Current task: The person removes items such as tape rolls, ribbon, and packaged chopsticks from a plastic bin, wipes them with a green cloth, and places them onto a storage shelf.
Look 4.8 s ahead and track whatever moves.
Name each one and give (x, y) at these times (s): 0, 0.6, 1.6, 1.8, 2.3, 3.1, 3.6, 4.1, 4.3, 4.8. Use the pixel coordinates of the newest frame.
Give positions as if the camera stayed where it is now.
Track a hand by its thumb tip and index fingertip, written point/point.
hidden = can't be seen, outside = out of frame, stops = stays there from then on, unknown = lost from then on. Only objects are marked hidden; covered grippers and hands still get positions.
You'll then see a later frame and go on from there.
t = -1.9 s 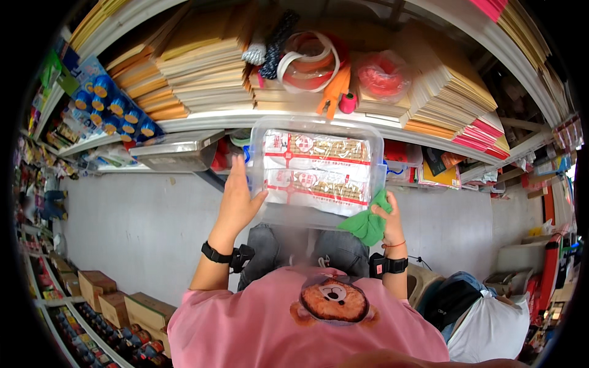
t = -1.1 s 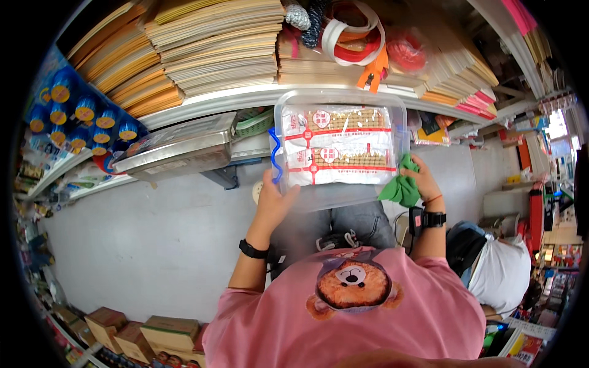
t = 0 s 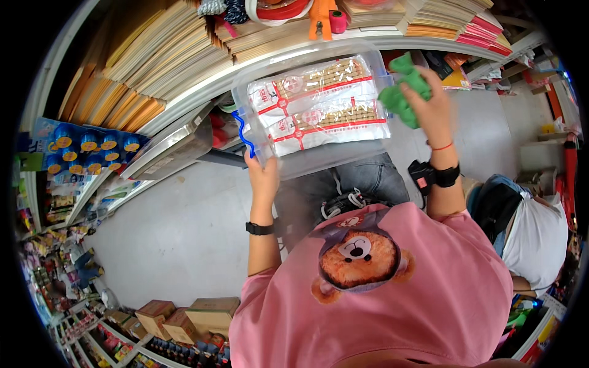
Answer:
clear plastic bin with blue handles: (313, 110) (318, 106) (320, 109) (322, 105) (320, 105) (320, 105) (320, 105) (332, 100) (331, 100) (323, 110)
green cloth: (404, 90) (367, 120) (367, 116) (363, 117) (388, 97) (382, 128) (385, 144) (376, 126) (376, 128) (382, 126)
red and white insole packet: (311, 85) (327, 78) (314, 84) (315, 83) (343, 100) (357, 94) (411, 30) outside outside outside
left hand: (272, 156)/(252, 144) (279, 148)/(268, 133) (294, 107)/(288, 81) (284, 95)/(284, 83) (314, 130)/(309, 120) (329, 127)/(327, 114) (338, 112)/(329, 71) outside (329, 6)/outside (300, 121)/(292, 94)
right hand: (403, 89)/(411, 71) (367, 129)/(368, 109) (370, 119)/(369, 102) (369, 118)/(368, 103) (381, 104)/(394, 85) (373, 121)/(365, 103) (379, 123)/(371, 111) (375, 119)/(369, 109) (376, 122)/(370, 110) (383, 112)/(377, 103)

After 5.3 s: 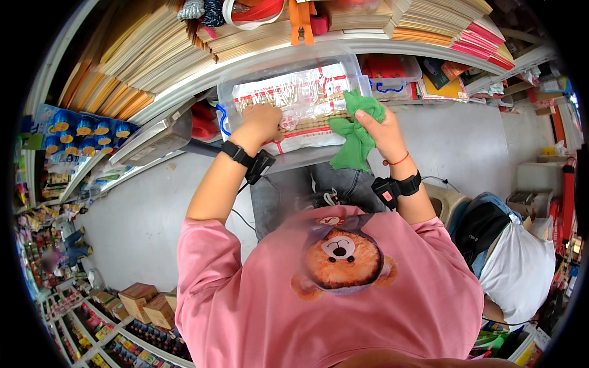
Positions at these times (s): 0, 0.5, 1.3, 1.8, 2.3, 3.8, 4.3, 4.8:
green cloth: (355, 130) (342, 96) (365, 159) (364, 121) (358, 118) (357, 122) (356, 119) (361, 106)
red and white insole packet: (304, 128) (328, 115) (367, 110) outside outside stops
red and white insole packet: (292, 90) (292, 90) (292, 90) (292, 90) (292, 90) (297, 93) (294, 97) (291, 113)
left hand: (279, 137)/(274, 121) (299, 125)/(297, 119) (321, 142)/(319, 124) (295, 35)/(301, 17) (323, 23)/(325, 9) (261, 111)/(255, 89) (261, 110)/(254, 106) (261, 128)/(256, 124)
right hand: (358, 114)/(356, 105) (341, 115)/(349, 90) (369, 125)/(366, 103) (381, 109)/(367, 95) (370, 105)/(358, 93) (360, 111)/(355, 96) (358, 111)/(354, 95) (356, 109)/(357, 91)

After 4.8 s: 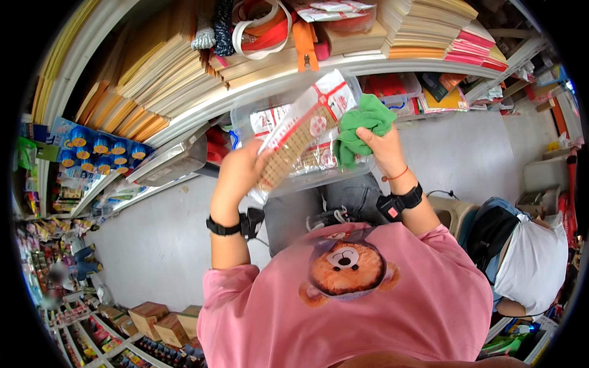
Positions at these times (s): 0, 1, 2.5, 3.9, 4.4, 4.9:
green cloth: (364, 126) (349, 189) (360, 148) (358, 128) (352, 146) (358, 157)
red and white insole packet: (299, 136) (349, 132) hidden (326, 1) stops
red and white insole packet: (316, 158) hidden (303, 161) (293, 142) (299, 145) (329, 131)
left hand: (272, 152)/(267, 147) (301, 161)/(298, 154) (288, 160)/(282, 145) (262, 153)/(260, 150) (261, 161)/(259, 158) (285, 162)/(282, 149)
right hand: (359, 129)/(359, 112) (352, 178)/(337, 146) (370, 130)/(359, 122) (361, 133)/(359, 111) (348, 143)/(343, 127) (360, 134)/(356, 126)

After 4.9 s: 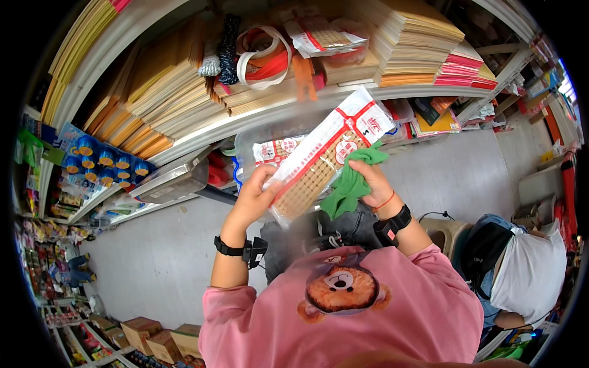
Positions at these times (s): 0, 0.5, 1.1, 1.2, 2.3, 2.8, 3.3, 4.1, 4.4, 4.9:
green cloth: (351, 182) (351, 175) (349, 178) (350, 179) (337, 193) (333, 201) (362, 161) (339, 185) (358, 174) (338, 180)
red and white insole packet: (324, 158) (317, 90) (316, 41) stops
red and white insole packet: (301, 185) (301, 185) (301, 185) (301, 185) (301, 185) (321, 161) (318, 139) (308, 148) (345, 116) (263, 48)
left hand: (282, 187)/(279, 175) (282, 145)/(282, 131) (259, 166)/(241, 139) (257, 172)/(236, 147) (259, 186)/(240, 173) (316, 168)/(318, 149) (302, 147)/(301, 140) (294, 155)/(291, 143) (305, 180)/(305, 163) (245, 86)/(255, 87)
right hand: (353, 160)/(349, 153) (360, 157)/(348, 149) (357, 160)/(344, 155) (358, 160)/(344, 155) (332, 191)/(322, 173) (330, 212)/(320, 194) (352, 161)/(362, 141) (326, 185)/(321, 174) (338, 166)/(339, 154) (333, 172)/(330, 165)

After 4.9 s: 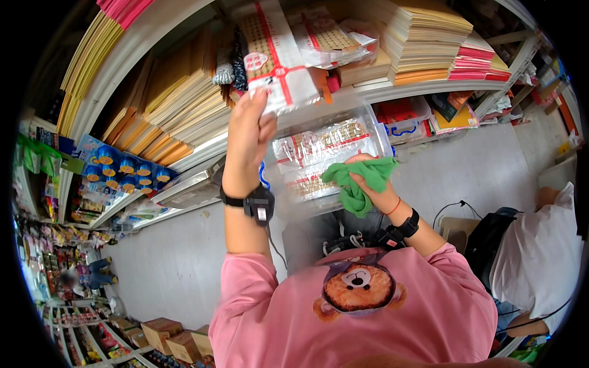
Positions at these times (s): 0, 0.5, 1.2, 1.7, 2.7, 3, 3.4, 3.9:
green cloth: (357, 181) (363, 182) (362, 183) (367, 169) (378, 184) (381, 181) (383, 178) (366, 174)
red and white insole packet: (273, 55) (289, 60) hidden hidden (286, 31) (286, 31) (286, 31) hidden
red and white insole packet: (322, 141) (322, 141) (327, 142) (327, 140) (356, 170) (360, 161) (368, 107) (315, 45)
left hand: (259, 93)/(269, 94) (259, 73)/(246, 56) (301, 161)/(291, 144) (300, 158)/(295, 153) (317, 195)/(315, 191) (319, 196)/(316, 184) (311, 188)/(309, 167) (303, 91)/(302, 82)
right hand: (352, 174)/(349, 166) (357, 173)/(356, 165) (356, 175)/(353, 168) (363, 166)/(362, 151) (373, 167)/(363, 149) (370, 168)/(366, 149) (378, 158)/(372, 151) (366, 159)/(364, 155)

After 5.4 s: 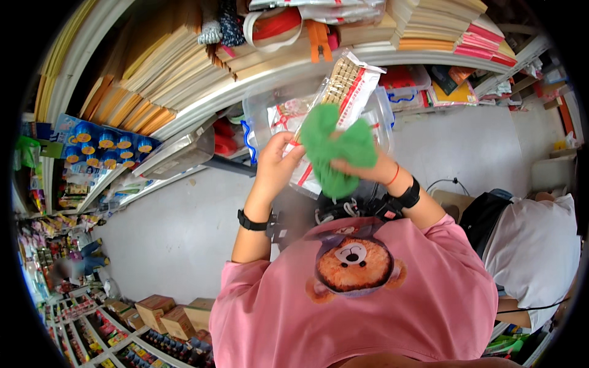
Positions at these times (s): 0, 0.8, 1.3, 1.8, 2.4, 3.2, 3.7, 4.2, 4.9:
clear plastic bin with blue handles: (318, 133) (318, 133) (328, 123) (328, 121) (326, 125) (321, 124) (313, 125) (313, 125) (325, 125)
green cloth: (335, 149) (370, 154) (358, 145) (359, 145) (363, 142) (362, 131) (347, 144) (355, 166) (360, 148)
red and white insole packet: (336, 115) (368, 119) (334, 13) (273, 11) hidden hidden hidden outside hidden
red and white insole packet: (287, 114) (287, 114) (287, 114) (287, 114) (287, 114) (319, 94) (333, 120) (353, 138) (310, 11)
left hand: (303, 149)/(299, 142) (308, 153)/(306, 144) (258, 38)/(264, 34) (214, 47)/(220, 40) (295, 88)/(290, 79) (282, 113)/(275, 106) (307, 147)/(302, 139) (311, 158)/(310, 148) (255, 55)/(267, 54)
right hand: (334, 159)/(329, 145) (371, 127)/(367, 107) (353, 137)/(349, 127) (355, 136)/(350, 124) (364, 127)/(359, 119) (366, 123)/(361, 110) (340, 150)/(334, 133) (360, 133)/(355, 114) (373, 130)/(354, 121)

